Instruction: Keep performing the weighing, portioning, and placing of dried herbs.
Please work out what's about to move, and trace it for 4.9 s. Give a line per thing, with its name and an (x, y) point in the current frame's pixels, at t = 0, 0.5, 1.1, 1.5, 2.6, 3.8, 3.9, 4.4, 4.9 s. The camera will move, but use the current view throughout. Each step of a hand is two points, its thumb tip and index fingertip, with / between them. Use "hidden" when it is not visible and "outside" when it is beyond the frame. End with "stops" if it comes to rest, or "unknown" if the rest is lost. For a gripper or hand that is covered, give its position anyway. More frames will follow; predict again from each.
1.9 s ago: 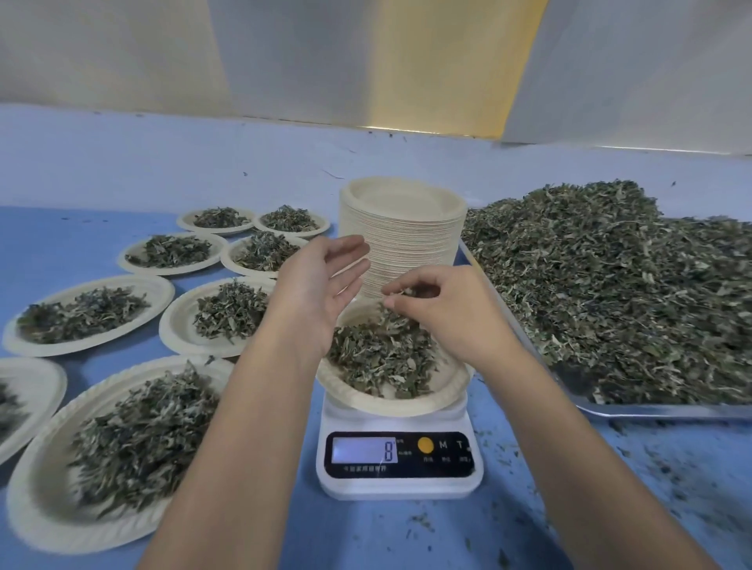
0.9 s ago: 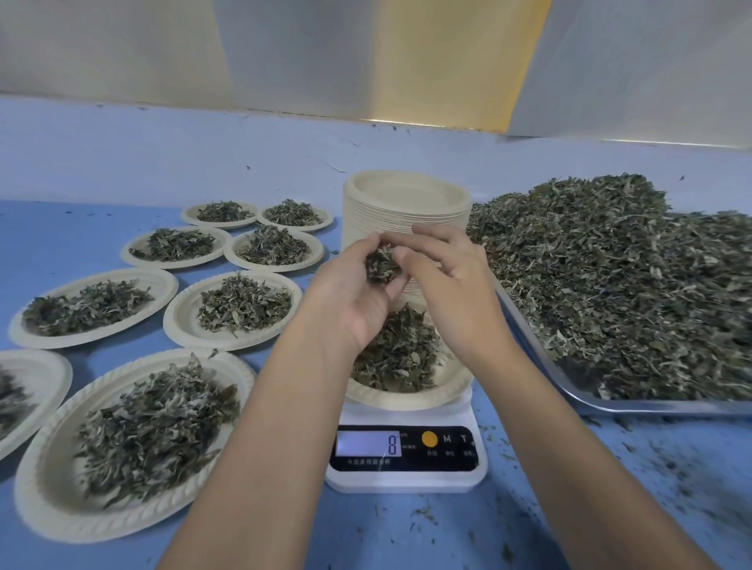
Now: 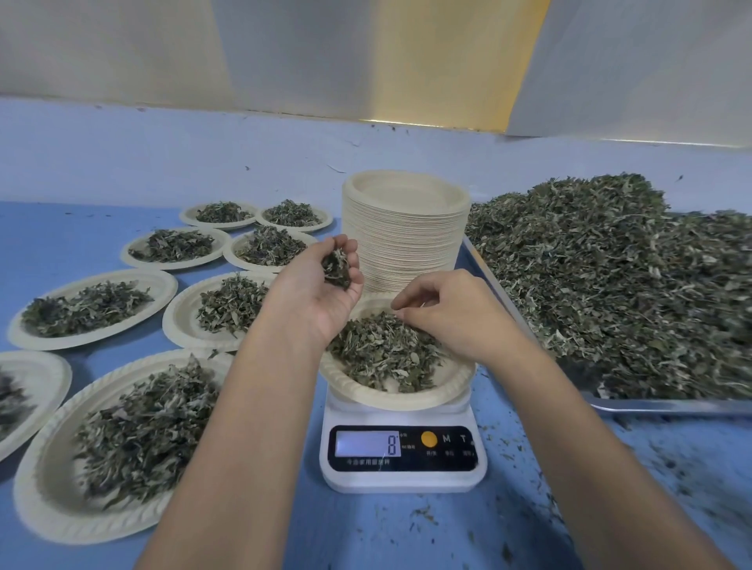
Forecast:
small clump of dried herbs: (336, 268) (337, 269) (381, 270) (392, 283) (341, 269) (492, 270) (520, 271) (588, 308) (578, 297)
left hand: (339, 242)/(352, 241) (342, 244)/(351, 242) (381, 239)/(395, 242) (407, 249)/(420, 244) (348, 248)/(357, 240) (511, 243)/(527, 230) (538, 248)/(551, 242) (602, 265)/(623, 286) (575, 279)/(597, 286)
right hand: (394, 310)/(391, 310) (405, 308)/(392, 301) (413, 243)/(413, 221) (401, 263)/(388, 226) (406, 306)/(392, 304) (505, 234)/(504, 215) (537, 240)/(538, 215) (596, 288)/(581, 272) (591, 294)/(582, 266)

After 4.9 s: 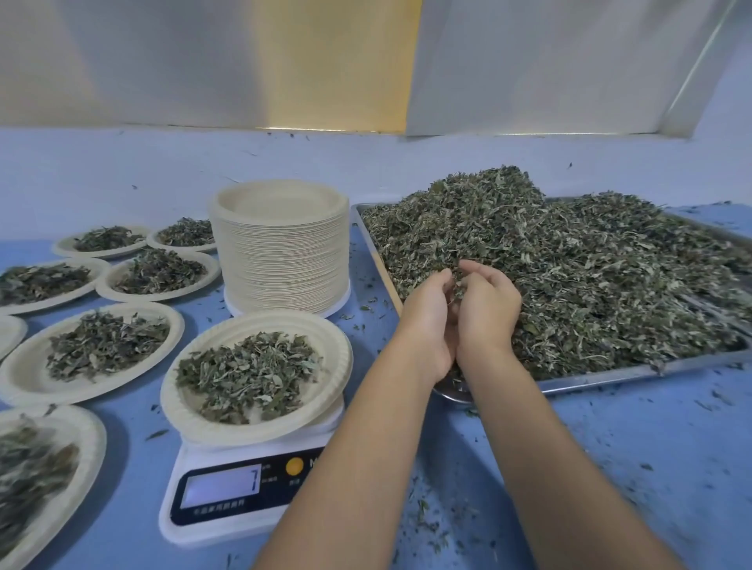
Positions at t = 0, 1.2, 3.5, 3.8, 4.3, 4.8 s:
paper plate: (257, 375) (267, 374) outside outside outside outside
left hand: (449, 275)/(471, 279) (183, 323)/(204, 299) outside outside outside (6, 192)/(27, 180)
right hand: (469, 287)/(456, 261) (335, 300)/(313, 294) (59, 228)/(48, 226) (45, 227)/(33, 225) (29, 227)/(18, 222) (25, 193)/outside

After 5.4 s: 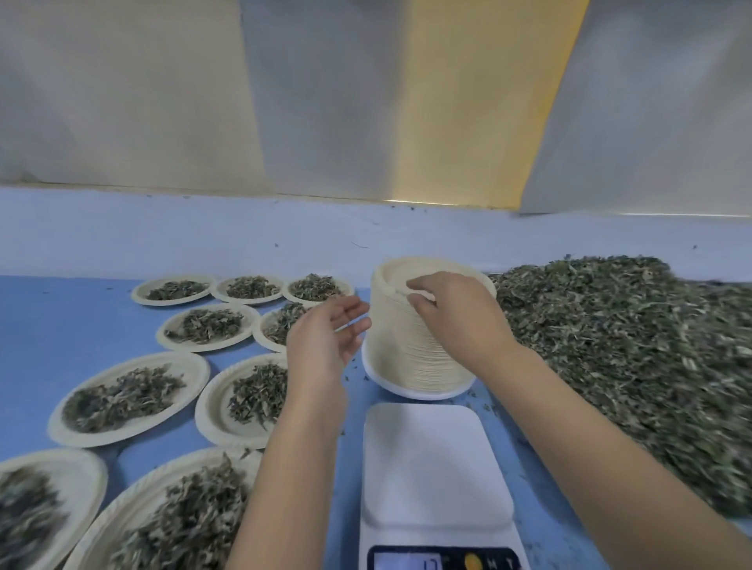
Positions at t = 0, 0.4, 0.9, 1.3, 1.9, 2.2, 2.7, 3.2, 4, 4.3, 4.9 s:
paper plate: (432, 279) (432, 279) (397, 262) (429, 294) (424, 406) (421, 439) (425, 452) (432, 458) stops
left hand: (339, 304)/(357, 298) (350, 310)/(373, 300) (352, 290)/(373, 301) (358, 317)/(375, 312) (350, 389)/(344, 398) (352, 407)/(343, 426) (353, 396)/(343, 431) (407, 353)/(428, 366) (567, 355)/(595, 375) (539, 342)/(564, 357) (534, 344)/(560, 357)
right hand: (413, 287)/(407, 273) (421, 294)/(416, 301) (406, 319)/(389, 298) (496, 285)/(507, 246) (482, 371)/(484, 373) (484, 387)/(492, 414) (488, 390)/(490, 414) (531, 374)/(525, 395) (588, 471)/(583, 437) (542, 390)/(569, 372) (536, 373)/(548, 355)

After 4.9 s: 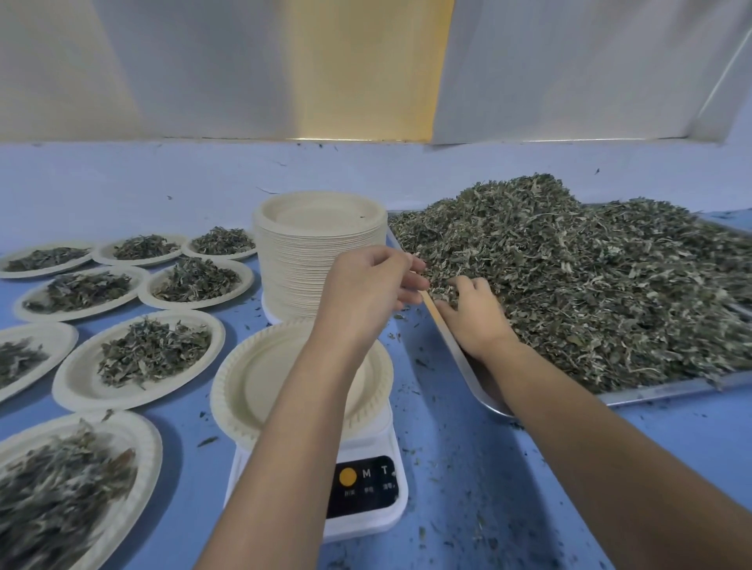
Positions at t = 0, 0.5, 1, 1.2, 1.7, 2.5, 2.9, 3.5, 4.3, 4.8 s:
handful of dried herbs: hidden hidden hidden (458, 301) (490, 289) (300, 322) (294, 370) (333, 380) stops
left hand: (406, 257)/(428, 266) (403, 259)/(427, 269) (402, 263)/(425, 275) (403, 265)/(424, 277) (393, 273)/(416, 278) (234, 263)/(256, 261) (225, 267)/(249, 262) (224, 267)/(250, 262) (303, 297)/(312, 293) (294, 273)/(313, 282)
right hand: (438, 297)/(451, 279) (438, 304)/(439, 302) (449, 311)/(444, 306) (452, 309)/(449, 306) (506, 244)/(493, 246) (275, 265)/(272, 285) (253, 314)/(260, 337) (320, 239)/(291, 253) (323, 246)/(300, 239) (351, 260)/(326, 255)

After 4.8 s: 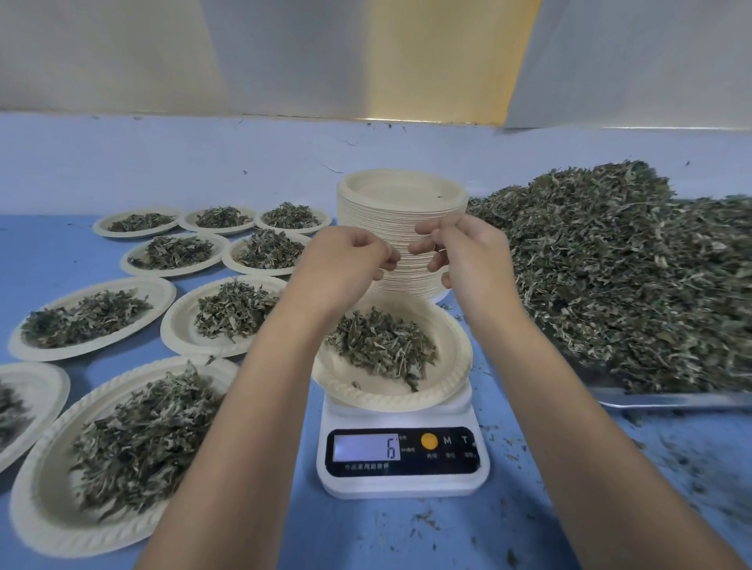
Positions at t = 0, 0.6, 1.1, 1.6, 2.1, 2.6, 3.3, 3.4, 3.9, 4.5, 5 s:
pinch of dried herbs: hidden hidden hidden hidden hidden hidden hidden (522, 294) (534, 299) (436, 245) (396, 298)
left hand: (386, 243)/(405, 253) (518, 230)/(546, 243) (518, 226)/(544, 237) (481, 213)/(505, 220) (459, 218)/(481, 223) (460, 223)/(483, 229) (459, 229)/(485, 232) (457, 229)/(481, 232) (454, 226)/(476, 230) (348, 218)/(373, 219) (333, 226)/(354, 223)
right hand: (439, 235)/(417, 228) (556, 313)/(578, 304) (522, 308)/(525, 281) (525, 300)/(496, 282) (526, 302)/(496, 284) (498, 301)/(486, 277) (514, 295)/(517, 292) (515, 300)/(517, 298) (530, 278)/(522, 287) (428, 220)/(422, 222) (381, 285)/(377, 288)

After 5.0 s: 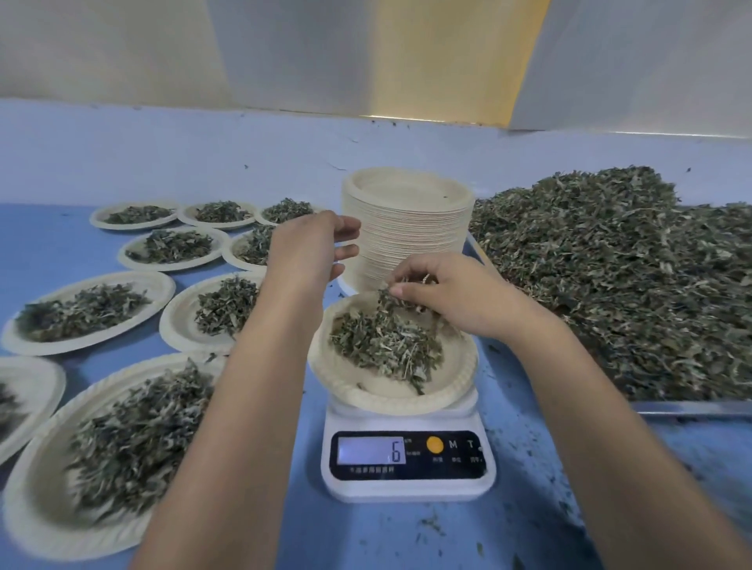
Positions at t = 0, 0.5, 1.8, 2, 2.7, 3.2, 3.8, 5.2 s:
paper plate: (394, 353) (394, 353) (394, 353) (394, 353) (394, 353) (394, 353) (394, 353) (349, 321)
handful of dried herbs: (385, 344) (385, 344) (385, 344) (385, 344) (385, 344) (385, 344) (385, 344) (352, 309)
pinch of dried herbs: (402, 299) (387, 295) (392, 263) (392, 272) hidden hidden hidden hidden
left hand: (341, 224)/(363, 222) (343, 226)/(363, 224) (361, 233)/(384, 233) (359, 235)/(383, 235) (355, 237)/(381, 236) (372, 229)/(398, 230) (394, 227)/(420, 228) (288, 291)/(296, 266)
right hand: (387, 285)/(383, 288) (382, 268)/(373, 283) (394, 245)/(380, 253) (390, 252)/(382, 264) (378, 259)/(384, 279) (401, 256)/(396, 259) (442, 262)/(433, 256) (420, 258)/(400, 244)

